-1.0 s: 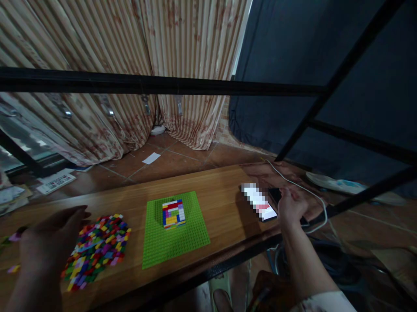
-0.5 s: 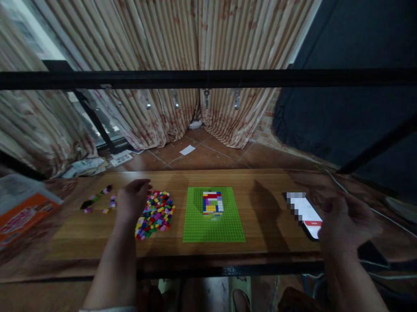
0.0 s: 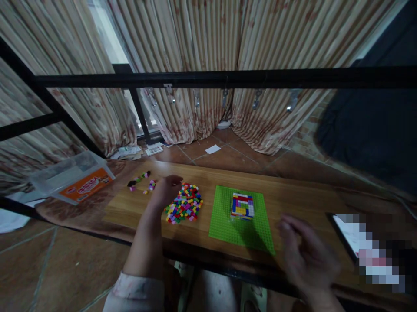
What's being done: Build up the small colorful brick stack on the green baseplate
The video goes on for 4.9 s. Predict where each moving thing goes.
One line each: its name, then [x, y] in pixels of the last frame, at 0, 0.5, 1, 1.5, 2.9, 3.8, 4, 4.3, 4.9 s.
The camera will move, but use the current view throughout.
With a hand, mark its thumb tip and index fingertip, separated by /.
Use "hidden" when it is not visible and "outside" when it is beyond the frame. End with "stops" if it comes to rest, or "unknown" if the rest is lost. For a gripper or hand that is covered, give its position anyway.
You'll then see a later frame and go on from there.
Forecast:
long light blue brick: hidden hidden [217, 198] [220, 200] [213, 231] [237, 202] [241, 200] [254, 191] [248, 193]
left hand: [180, 186]/[183, 181] [178, 198]/[179, 200] [221, 201]/[219, 197] [227, 202]/[224, 206] [188, 199]/[194, 194] [236, 204]/[239, 200] [240, 202]/[243, 200] [236, 191]/[240, 186] [232, 194]/[236, 188]

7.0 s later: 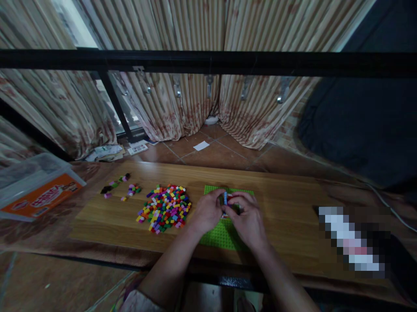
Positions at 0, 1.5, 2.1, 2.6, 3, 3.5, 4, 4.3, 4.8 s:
left hand: [219, 200]/[228, 192] [226, 214]/[230, 205] [225, 220]/[228, 207] [224, 214]/[231, 207] [223, 218]/[228, 195] [197, 203]/[197, 179] [144, 177]/[144, 170] [139, 176]/[141, 171] [150, 177]/[151, 173]
right hand: [224, 205]/[227, 205] [227, 208]/[229, 196] [226, 207]/[228, 196] [225, 209]/[227, 196] [223, 208]/[225, 197] [237, 196]/[242, 182] [186, 222]/[184, 219] [175, 224]/[175, 220] [177, 216]/[175, 216]

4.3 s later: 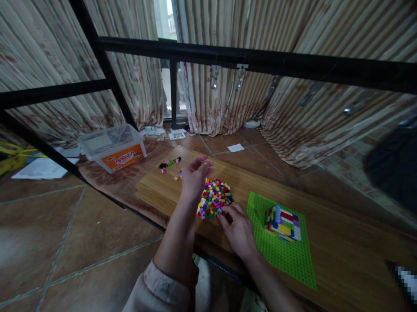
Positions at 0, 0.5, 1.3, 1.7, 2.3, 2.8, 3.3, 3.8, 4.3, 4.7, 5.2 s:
small red brick: hidden hidden hidden [213, 206] [269, 206] [290, 209] [310, 211] [288, 206] stops
left hand: [211, 163]/[209, 158] [220, 166]/[217, 162] [198, 159]/[197, 155] [198, 160]/[197, 157] [267, 203]/[264, 213] [273, 213]/[271, 224] [267, 203]/[261, 213] [278, 206]/[275, 210] [282, 209]/[279, 214] [281, 210]/[279, 214] [282, 202]/[277, 209]
right hand: [221, 214]/[220, 211] [229, 208]/[226, 208] [227, 210]/[221, 207] [214, 209]/[209, 206] [264, 210]/[261, 204] [278, 221]/[275, 222] [308, 214]/[298, 207] [286, 205]/[278, 204] [283, 206]/[275, 203] [282, 205]/[274, 204] [314, 202]/[304, 196]

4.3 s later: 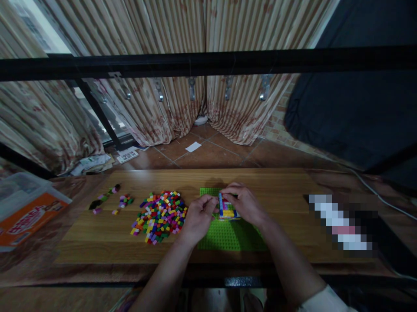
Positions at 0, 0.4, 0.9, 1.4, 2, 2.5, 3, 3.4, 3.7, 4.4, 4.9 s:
small red brick: hidden hidden hidden [217, 201] [232, 190] [227, 194] [228, 195] [227, 195] [227, 194] [227, 194] hidden
left hand: [218, 200]/[220, 205] [218, 201]/[220, 205] [213, 196]/[215, 202] [217, 199]/[218, 209] [213, 199]/[211, 200] [214, 199]/[213, 201] stops
right hand: [224, 194]/[217, 194] [223, 194]/[218, 196] [238, 183]/[233, 179] [219, 202]/[212, 201] [233, 194]/[231, 192] [229, 195]/[226, 196] [230, 194]/[226, 196] [229, 194]/[225, 196] [229, 194]/[224, 196] [229, 194]/[224, 197] [232, 195]/[226, 194]

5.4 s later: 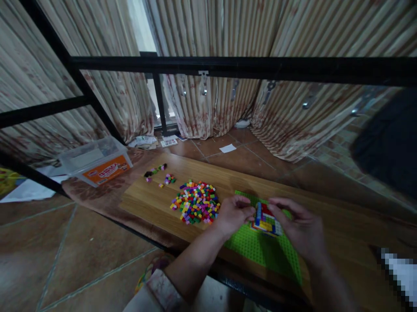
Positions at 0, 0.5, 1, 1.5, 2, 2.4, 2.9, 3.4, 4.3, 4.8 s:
small red brick: hidden [253, 208] [254, 206] [257, 205] [292, 203] [274, 205] [272, 205] stops
left hand: [257, 210]/[251, 205] [254, 207]/[256, 206] [254, 204]/[255, 202] [259, 203]/[256, 202] [256, 204]/[254, 204] [264, 216]/[266, 213] [262, 216]/[263, 212] [262, 218]/[264, 212] [208, 193]/[211, 196] [215, 217]/[220, 217]
right hand: [271, 207]/[269, 202] [254, 212]/[252, 211] [258, 210]/[254, 210] [258, 210]/[254, 209] [288, 204]/[286, 203] [273, 206]/[269, 206] [272, 206]/[268, 206] [273, 206]/[267, 207] [290, 203]/[283, 203] [290, 202]/[284, 202]

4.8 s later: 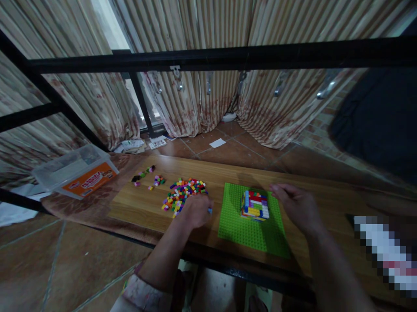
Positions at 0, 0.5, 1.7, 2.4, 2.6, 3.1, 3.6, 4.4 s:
small light blue brick: [210, 210] [224, 197] [252, 196] [264, 192] [225, 212] [210, 213] stops
left hand: [207, 211]/[212, 210] [225, 201]/[230, 200] [247, 201]/[251, 186] [198, 194]/[204, 194] [200, 200]/[205, 197] [189, 199]/[196, 198] [191, 197]/[196, 201] [197, 204]/[200, 206]
right hand: [273, 187]/[269, 188] [275, 186]/[270, 187] [257, 199]/[251, 197] [266, 196]/[262, 193] [230, 215]/[225, 214] [212, 215]/[208, 215] [213, 214]/[209, 214] [212, 211]/[207, 211]

